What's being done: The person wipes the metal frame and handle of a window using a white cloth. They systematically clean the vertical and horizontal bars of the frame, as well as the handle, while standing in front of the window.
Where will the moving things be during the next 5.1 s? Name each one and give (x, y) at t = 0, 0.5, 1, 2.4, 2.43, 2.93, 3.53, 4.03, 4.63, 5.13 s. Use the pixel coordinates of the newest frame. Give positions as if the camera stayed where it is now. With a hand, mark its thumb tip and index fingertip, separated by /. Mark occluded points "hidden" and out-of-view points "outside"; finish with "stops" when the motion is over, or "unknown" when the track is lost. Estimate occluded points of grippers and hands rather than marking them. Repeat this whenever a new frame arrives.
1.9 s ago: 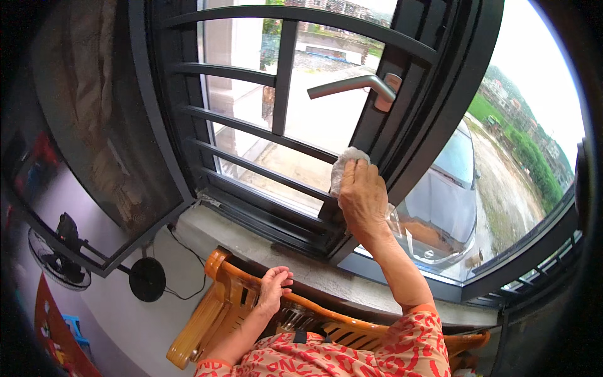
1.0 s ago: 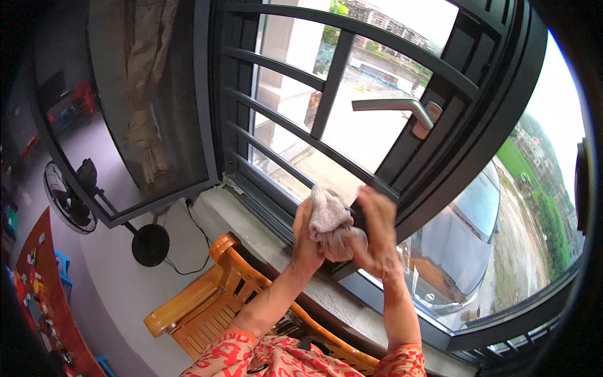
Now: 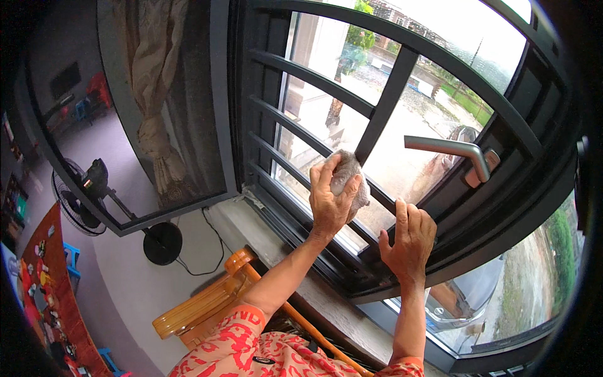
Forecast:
white cleaning cloth: (349, 180) (308, 147) (377, 113) (350, 146) (350, 145) (342, 154) (347, 162) (335, 149) (267, 109) (271, 115)
left hand: (358, 177)/(342, 157) (308, 135)/(298, 124) (394, 125)/(365, 92) (368, 171)/(345, 146) (368, 174)/(341, 149) (351, 145)/(331, 135) (357, 173)/(352, 152) (351, 162)/(345, 148) (272, 115)/(263, 101) (279, 119)/(279, 104)

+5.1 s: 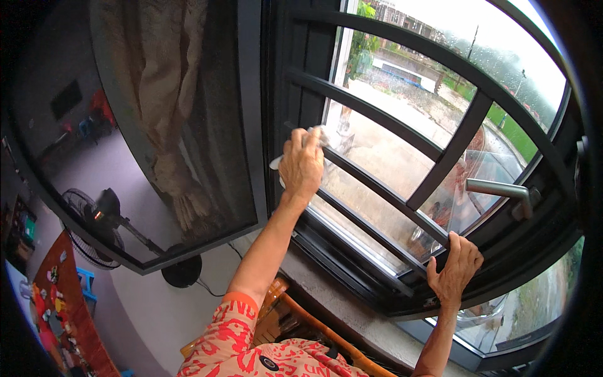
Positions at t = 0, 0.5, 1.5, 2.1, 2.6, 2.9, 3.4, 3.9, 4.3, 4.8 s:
white cleaning cloth: (309, 144) (295, 83) (310, 91) (409, 144) (372, 119) (345, 126) (406, 172) (458, 124) (424, 171) (458, 120)
left hand: (318, 148)/(317, 131) (295, 87)/(283, 68) (304, 89)/(304, 67) (410, 155)/(421, 128) (371, 127)/(374, 100) (336, 108)/(313, 91) (406, 151)/(385, 136) (451, 152)/(477, 133) (420, 197)/(443, 181) (444, 151)/(472, 130)

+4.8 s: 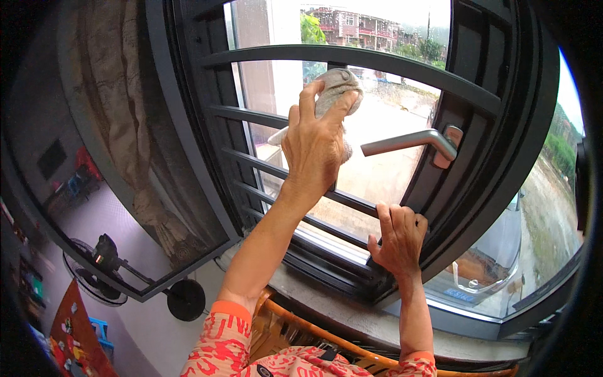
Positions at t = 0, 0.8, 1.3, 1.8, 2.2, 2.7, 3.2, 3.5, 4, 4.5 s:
white cleaning cloth: (337, 97) (328, 186) (370, 246) (460, 161) (425, 211) (426, 182) (410, 205) (459, 175) (386, 153) (431, 132)
left hand: (336, 129)/(353, 100) (328, 212)/(343, 188) (341, 245)/(376, 219) (346, 184)/(314, 156) (344, 180)/(328, 155) (345, 181)/(330, 158) (349, 183)/(333, 159) stops
right hand: (377, 239)/(381, 209) (377, 239)/(382, 207) (352, 270)/(382, 226) (442, 185)/(461, 162) (416, 226)/(420, 222) (413, 201)/(422, 175) (403, 230)/(407, 214) (440, 196)/(459, 165) (378, 173)/(376, 144) (421, 167)/(417, 134)

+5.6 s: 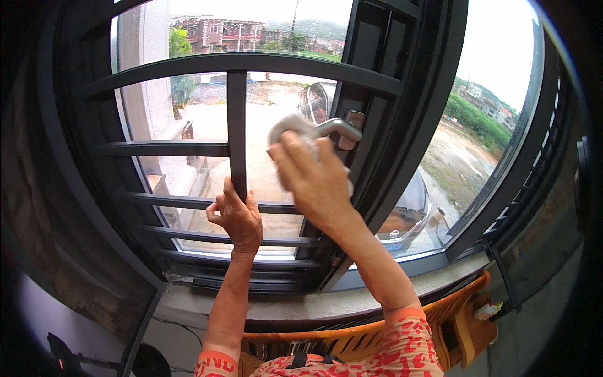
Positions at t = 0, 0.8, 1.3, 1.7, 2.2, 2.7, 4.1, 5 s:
white cleaning cloth: (294, 139) (355, 119) (360, 131) (372, 133) (410, 87) (372, 174) (365, 190) (408, 113)
right hand: (288, 165)/(281, 145) (355, 138)/(354, 111) (359, 145)/(364, 119) (362, 154)/(370, 137) (390, 115)/(401, 103) (362, 203)/(366, 187) (359, 209)/(363, 194) (401, 137)/(399, 116)

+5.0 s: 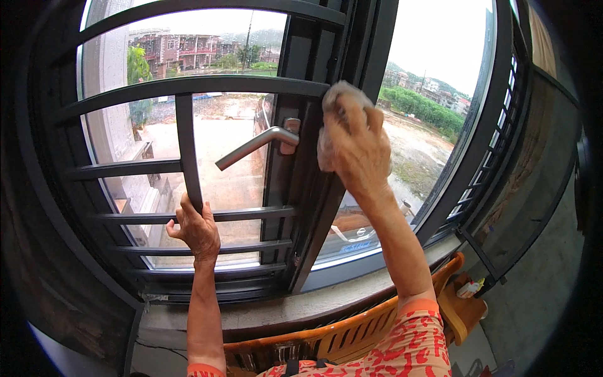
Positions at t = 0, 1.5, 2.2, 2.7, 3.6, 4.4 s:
white cleaning cloth: (341, 113) (353, 68) (325, 169) (327, 86) (265, 90) (297, 99)
left hand: (206, 204)/(190, 191) (199, 209)/(175, 199) (328, 238)/(313, 214) (313, 237)/(309, 213) (207, 196)/(187, 184) (211, 197)/(197, 188)
right hand: (337, 136)/(333, 116) (348, 86)/(353, 57) (322, 188)/(317, 172) (302, 111)/(310, 86) (258, 112)/(258, 68) (298, 102)/(292, 69)

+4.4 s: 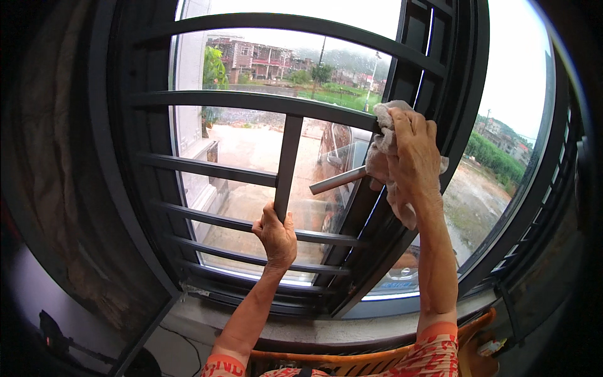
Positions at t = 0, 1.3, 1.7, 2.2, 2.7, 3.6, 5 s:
white cleaning cloth: (393, 141) (428, 85) (377, 49) (421, 78) (358, 47) (458, 82) (430, 139)
right hand: (392, 144)/(393, 112) (423, 77)/(425, 47) (358, 48)/(361, 26) (419, 78)/(423, 47) (341, 44)/(346, 26) (453, 81)/(452, 48) (422, 151)/(428, 122)

